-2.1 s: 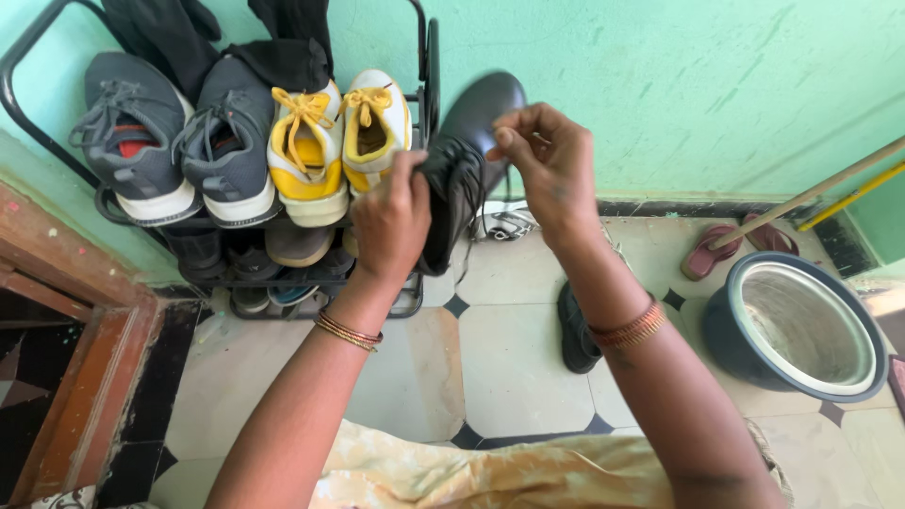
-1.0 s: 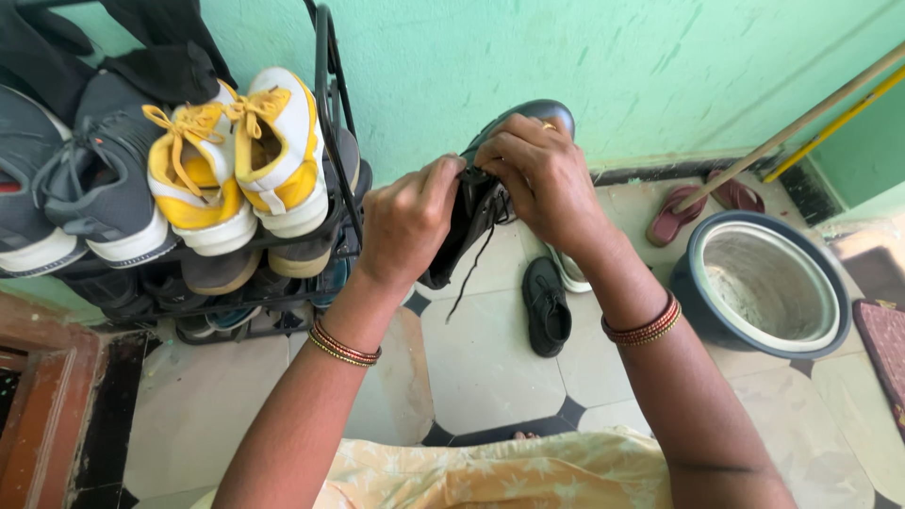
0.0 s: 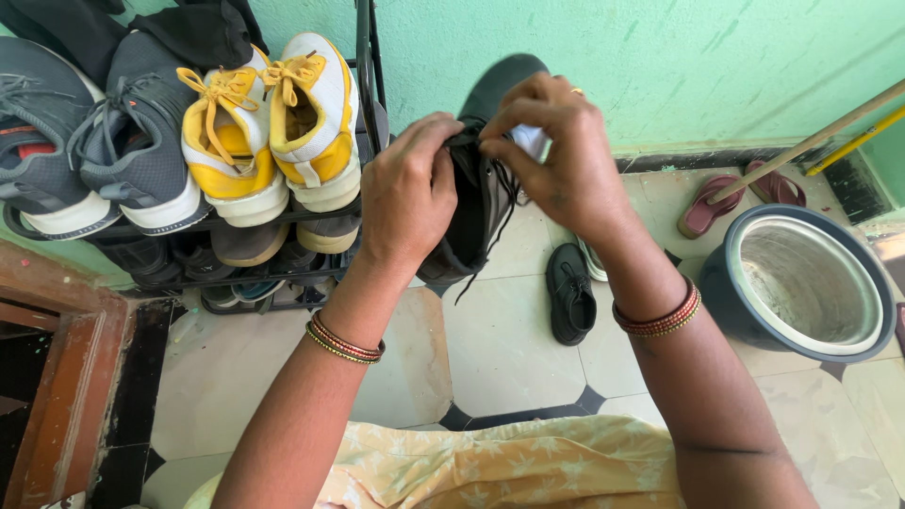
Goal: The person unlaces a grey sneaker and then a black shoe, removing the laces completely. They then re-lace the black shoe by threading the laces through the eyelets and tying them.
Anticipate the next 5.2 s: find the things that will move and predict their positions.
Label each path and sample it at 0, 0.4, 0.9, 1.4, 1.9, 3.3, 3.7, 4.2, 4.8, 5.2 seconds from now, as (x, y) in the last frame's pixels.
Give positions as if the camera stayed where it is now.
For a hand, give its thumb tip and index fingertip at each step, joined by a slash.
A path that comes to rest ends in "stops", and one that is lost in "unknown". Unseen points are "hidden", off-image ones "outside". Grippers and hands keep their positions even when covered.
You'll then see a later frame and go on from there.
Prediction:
black leather shoe: (478, 167) (489, 152) (409, 121) (446, 105) (447, 109) (473, 128) (473, 134) (479, 147) (476, 177) (478, 249)
black shoelace: (495, 177) (470, 126) (461, 95) (462, 128) (456, 120) (471, 135) (469, 133) (559, 112) (599, 125) (496, 230)
left hand: (441, 144)/(455, 121) (442, 145)/(446, 125) (366, 114)/(363, 95) (396, 114)/(395, 93) (400, 116)/(397, 97) (436, 141)/(426, 125) (433, 147)/(429, 120) (440, 153)/(435, 131) (438, 173)/(432, 158) (442, 208)/(437, 208)
right hand: (491, 149)/(493, 136) (471, 149)/(474, 139) (688, 55)/(662, 90) (537, 254)/(535, 259) (529, 238)/(525, 244) (501, 157)/(511, 147) (518, 158)/(515, 145) (739, 25)/(742, 21) outside (596, 130)/(576, 137)

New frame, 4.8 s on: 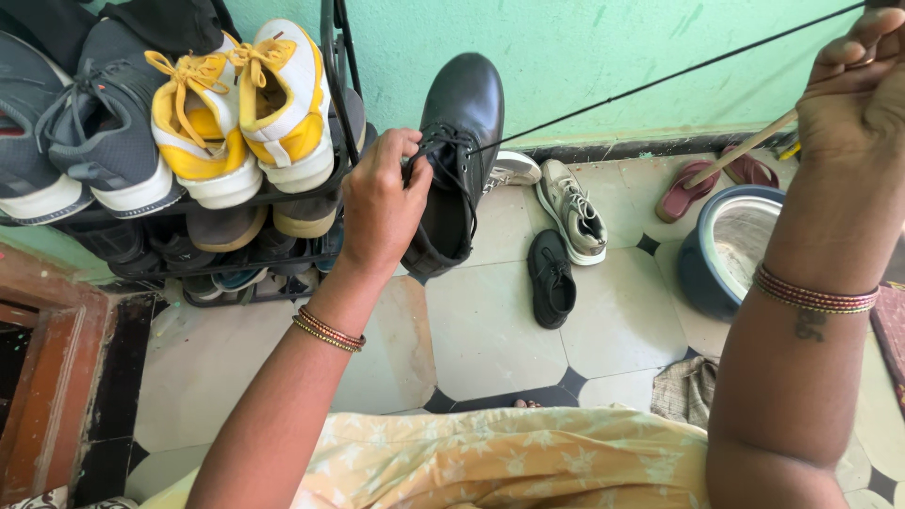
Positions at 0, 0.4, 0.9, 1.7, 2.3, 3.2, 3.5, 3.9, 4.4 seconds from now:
black leather shoe: (454, 161) (459, 234) (442, 222) (446, 194) (447, 213) (451, 252) (449, 227) (435, 214) (434, 211)
black shoelace: (580, 112) (474, 213) (423, 179) (431, 171) (432, 194) (438, 222) (438, 208) (440, 191) (435, 182)
left hand: (416, 157)/(409, 142) (422, 193)/(417, 193) (405, 184)/(408, 184) (421, 190)/(415, 180) (428, 217)/(424, 205) (431, 227)/(426, 224) (427, 213)/(422, 209) (410, 200)/(403, 196) (406, 195)/(399, 191)
right hand: outside/(901, 23) (569, 111)/(550, 119) (433, 189)/(427, 177) (434, 187)/(435, 179) (430, 192)/(433, 190) (436, 147)/(429, 133) (462, 234)/(467, 225) (495, 194)/(484, 189) (537, 121)/(529, 115)

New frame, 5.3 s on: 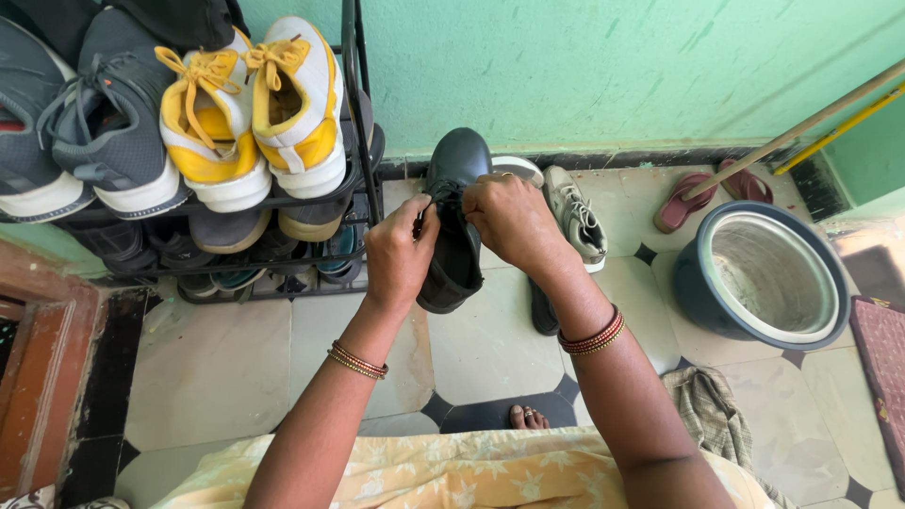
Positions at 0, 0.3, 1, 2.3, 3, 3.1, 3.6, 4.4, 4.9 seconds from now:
black leather shoe: (454, 221) (452, 218) (450, 219) (454, 185) (469, 181) (468, 186) (466, 190) (466, 214) (489, 254)
black shoelace: (450, 197) (445, 193) (441, 194) (443, 178) (472, 197) (472, 201) (471, 206) (472, 221) (516, 238)
left hand: (430, 207)/(424, 197) (428, 206)/(422, 195) (429, 206)/(424, 197) (432, 199)/(424, 195) (465, 230)/(458, 228) (468, 233)/(461, 232) (468, 238)/(462, 238) (472, 249)/(466, 250) (459, 263)/(452, 264)
right hand: (476, 211)/(473, 212) (473, 203)/(466, 206) (463, 226)/(453, 212) (474, 224)/(475, 221) (498, 219)/(498, 219) (500, 221)/(501, 221) (495, 219)/(503, 223) (493, 218)/(496, 218) (617, 179)/(612, 185)

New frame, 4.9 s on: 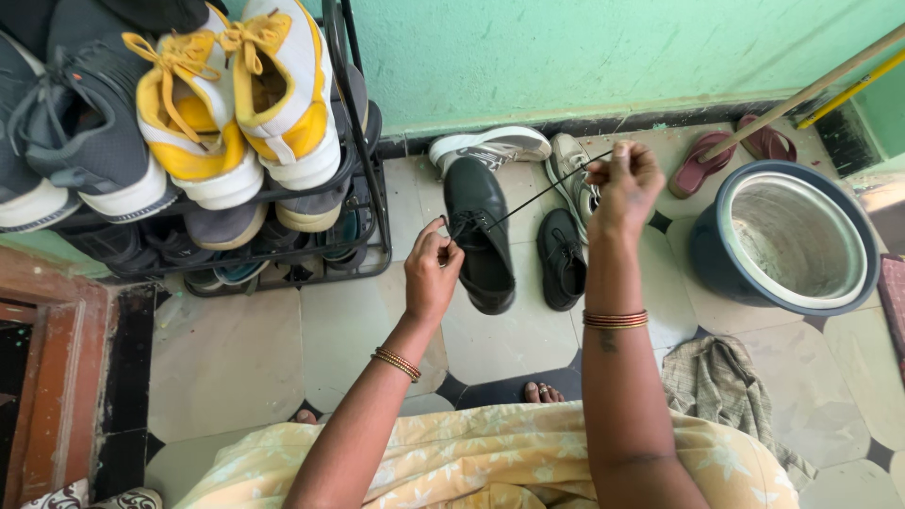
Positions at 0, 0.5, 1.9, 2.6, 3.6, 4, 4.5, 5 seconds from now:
black leather shoe: (478, 233) (437, 280) stops
black shoelace: (509, 213) (473, 264) (438, 284) (439, 281) (442, 279) (431, 272) (443, 266) (441, 257)
left hand: (451, 242)/(443, 244) (430, 294)/(428, 294) (426, 303)/(428, 305) (423, 307)/(425, 309) (421, 278)/(418, 279) (410, 259)/(416, 258) (445, 247)/(444, 249) (442, 236)/(444, 237)
right hand: (618, 142)/(612, 150) (540, 231)/(534, 233) (451, 276)/(470, 283) (459, 273)/(460, 275) (467, 260)/(464, 256) (442, 267)/(441, 262) (439, 269)/(437, 269) (437, 272)/(428, 270)

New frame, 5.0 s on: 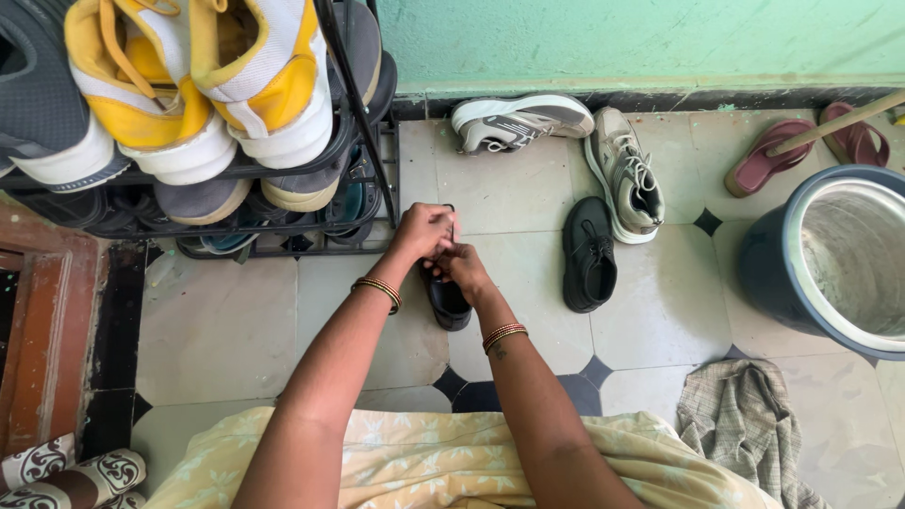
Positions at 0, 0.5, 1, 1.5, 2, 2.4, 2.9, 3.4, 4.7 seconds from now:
black shoelace: (447, 243) (437, 247) (442, 249) (440, 248) (439, 252) (439, 252) (437, 260) (452, 263) (456, 265)
left hand: (450, 220)/(453, 221) (427, 267)/(429, 253) (433, 259)/(435, 247) (434, 259)/(431, 253) (432, 263)/(428, 256) (425, 260)/(433, 250) (429, 252)/(427, 253) (395, 273)/(383, 277) (435, 269)/(436, 279)
right hand: (441, 259)/(431, 256) (440, 261)/(441, 254) (445, 259)/(448, 251) (442, 261)/(444, 255) (436, 263)/(441, 254) (445, 266)/(440, 264) (438, 256)/(440, 245) (524, 231)/(511, 238) (467, 261)/(472, 265)

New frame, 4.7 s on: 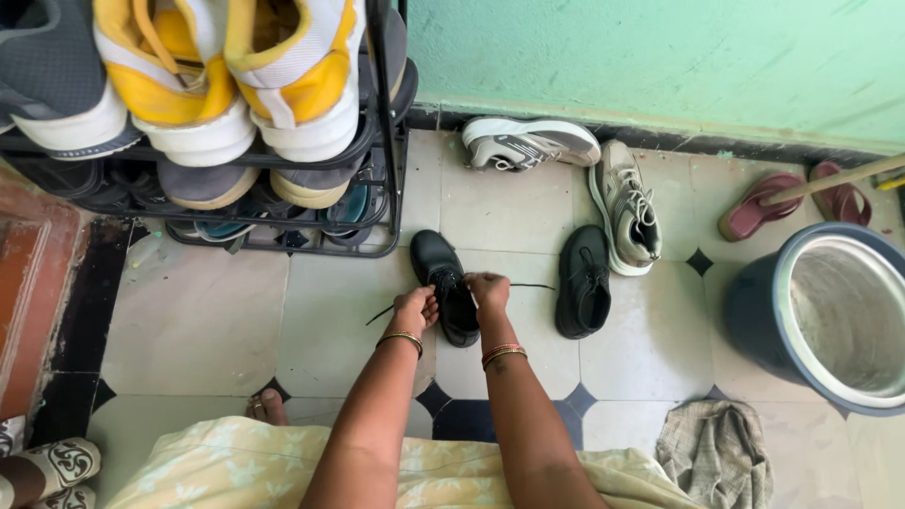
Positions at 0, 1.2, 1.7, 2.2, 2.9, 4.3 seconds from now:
left hand: (433, 282)/(433, 292) (418, 279)/(422, 281) (419, 283)/(418, 282) (453, 268)/(447, 267) (453, 278)/(448, 273) (448, 283)/(436, 283)
right hand: (467, 277)/(471, 281) (484, 273)/(473, 273) (473, 268)/(469, 268) (445, 283)/(446, 285) (459, 278)/(462, 265) (498, 269)/(492, 277)

